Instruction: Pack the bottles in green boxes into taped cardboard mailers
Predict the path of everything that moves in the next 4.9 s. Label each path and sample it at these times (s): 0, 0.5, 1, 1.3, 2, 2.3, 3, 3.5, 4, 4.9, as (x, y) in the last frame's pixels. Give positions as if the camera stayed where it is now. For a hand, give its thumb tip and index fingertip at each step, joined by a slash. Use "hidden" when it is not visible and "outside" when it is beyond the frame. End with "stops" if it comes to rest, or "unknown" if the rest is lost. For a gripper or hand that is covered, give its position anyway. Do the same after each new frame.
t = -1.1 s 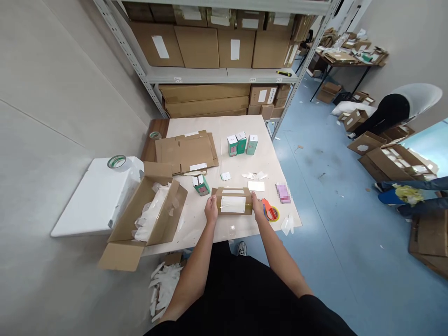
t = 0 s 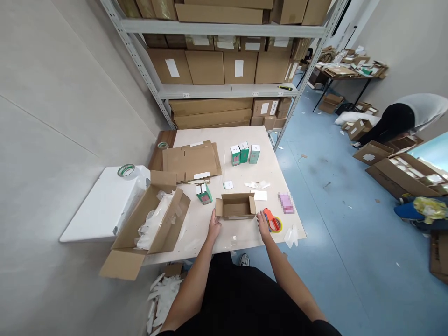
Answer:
small cardboard mailer box: (236, 206) (236, 209) (243, 215) (225, 220) (182, 244) (168, 259) (179, 248) (181, 243) (176, 245) (217, 222)
first bunch of white packing strips: hidden hidden hidden hidden hidden hidden hidden (165, 216) (149, 213) (217, 224)
left hand: (220, 223)/(212, 208) (234, 220)/(230, 209) (234, 228)/(236, 230) (220, 236)/(221, 236) (181, 265)/(182, 265) (173, 278)/(173, 279) (184, 270)/(181, 268) (183, 265)/(182, 264) (179, 265)/(179, 264) (217, 238)/(216, 236)

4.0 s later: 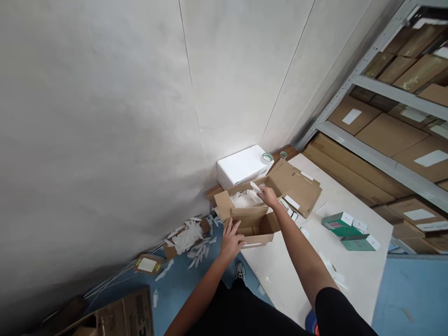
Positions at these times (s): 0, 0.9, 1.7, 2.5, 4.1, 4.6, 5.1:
small cardboard mailer box: (253, 228) (293, 255) (311, 265) (308, 265) (312, 269) (315, 269) (312, 274)
green product boxes with white tops: (292, 215) (292, 215) (292, 215) (279, 212) (314, 268) (313, 273) (307, 277)
first bunch of white packing strips: (256, 189) (288, 254) (311, 264) (306, 260) hidden hidden hidden
left hand: (244, 242)/(244, 241) (280, 263)/(280, 261) (290, 259)/(296, 260) (284, 214)/(278, 201) (300, 255)/(299, 245) (295, 268)/(295, 267) (301, 283)/(300, 283)
right hand: (258, 194)/(255, 192) (307, 261)/(312, 246) (321, 264)/(325, 254) (286, 218)/(285, 215) (345, 293)/(348, 288) (329, 294)/(331, 279) (318, 266)/(312, 256)

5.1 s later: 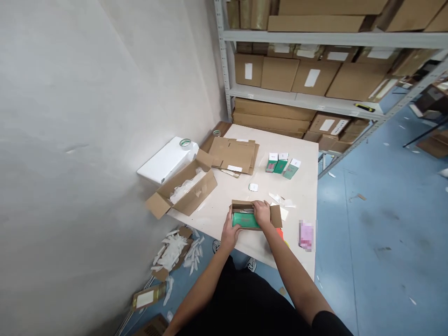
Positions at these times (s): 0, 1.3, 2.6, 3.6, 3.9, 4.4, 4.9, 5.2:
small cardboard mailer box: (251, 216) (193, 214) (211, 209) (249, 203) (244, 205) stops
green product boxes with white tops: (246, 220) (184, 216) (207, 213) (245, 204) stops
second bunch of white packing strips: hidden (189, 189) (195, 175) (250, 205) (245, 208) (248, 203) stops
left hand: (240, 227)/(242, 228) (185, 230)/(187, 230) (203, 223)/(204, 224) (239, 212)/(239, 211) (235, 211)/(236, 201) (230, 218)/(235, 201) (225, 217)/(234, 204) (231, 205)/(233, 203)
right hand: (253, 207)/(248, 202) (191, 193)/(188, 185) (203, 173)/(201, 174) (260, 204)/(259, 197) (258, 205)/(259, 198) (265, 217)/(275, 214) (247, 230)/(252, 214) (256, 217)/(257, 218)

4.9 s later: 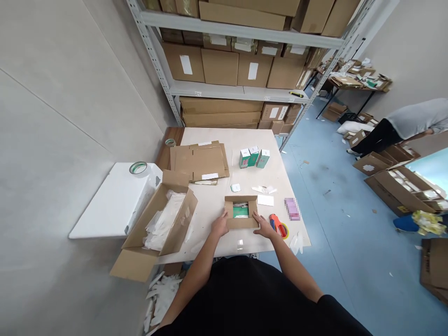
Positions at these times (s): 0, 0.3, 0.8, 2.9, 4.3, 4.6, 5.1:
blue and orange tape dispenser: (279, 226) (279, 226) (279, 226) (256, 198) (242, 210) (242, 208) (247, 209)
left hand: (226, 231)/(229, 213) (227, 216)/(228, 212) (231, 210)/(234, 196) (239, 227)/(236, 207) (240, 203)/(240, 203) (237, 199)/(238, 201) (226, 194)/(227, 198)
right hand: (253, 232)/(250, 215) (256, 216)/(256, 216) (256, 213)/(261, 208) (252, 203)/(252, 199) (241, 217)/(239, 210) (241, 214)/(241, 210) (246, 213)/(248, 211)

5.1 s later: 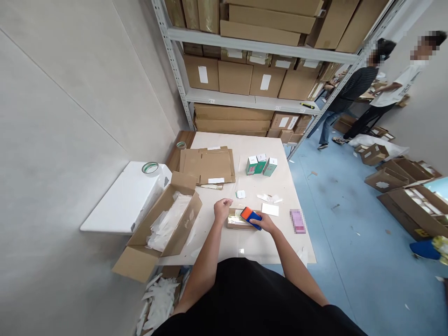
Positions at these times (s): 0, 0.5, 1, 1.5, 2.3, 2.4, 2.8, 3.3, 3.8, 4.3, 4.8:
small cardboard mailer box: (240, 220) (240, 220) (243, 220) (242, 220) (244, 219) (244, 219) (244, 218) (243, 218) (233, 216) (224, 216) (248, 222)
blue and orange tape dispenser: (251, 217) (243, 215) (244, 216) (243, 214) (262, 218) (262, 218) (277, 219) (276, 222) (259, 217) (237, 215) (248, 218)
left hand: (231, 199)/(232, 204) (222, 211)/(224, 214) (229, 215)/(227, 215) (233, 224)/(231, 207) (234, 223)/(231, 208) (234, 223)/(231, 208) (234, 222)/(230, 208) (232, 221)/(229, 208) (223, 217)/(219, 206) (227, 207)/(221, 205) (238, 213)/(239, 213)
right hand: (250, 221)/(252, 219) (242, 219)/(248, 218) (242, 220)/(247, 218) (241, 215)/(248, 217) (260, 219)/(267, 219) (260, 219)/(267, 219) (275, 220)/(282, 220) (274, 222)/(280, 222) (258, 217)/(265, 221) (236, 214)/(244, 215) (247, 215)/(255, 214)

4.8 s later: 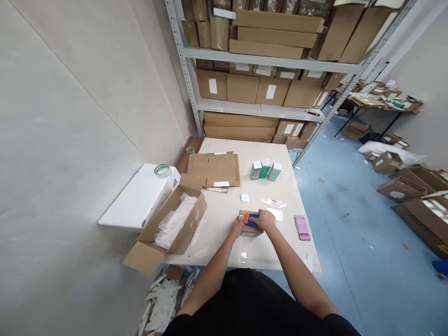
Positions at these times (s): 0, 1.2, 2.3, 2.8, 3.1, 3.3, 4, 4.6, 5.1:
small cardboard mailer box: (251, 224) (252, 222) (231, 222) (242, 226) (243, 226) (245, 226) (246, 225) (246, 224) (239, 223)
blue and orange tape dispenser: (251, 220) (276, 223) (228, 216) (238, 221) (241, 220) (245, 221) (260, 223) (278, 225) (265, 223)
left hand: (241, 215)/(243, 216) (243, 214)/(240, 212) (218, 210)/(219, 207) (230, 216)/(232, 215) (231, 215)/(232, 214) (231, 216)/(232, 215) (233, 217)/(231, 215) (233, 217)/(230, 215) (224, 215)/(221, 215)
right hand: (250, 218)/(257, 217) (274, 222)/(282, 223) (229, 215)/(236, 218) (238, 220)/(246, 221) (240, 220)/(249, 219) (246, 220)/(254, 220) (260, 223)/(267, 223) (278, 225)/(286, 226) (265, 222)/(272, 225)

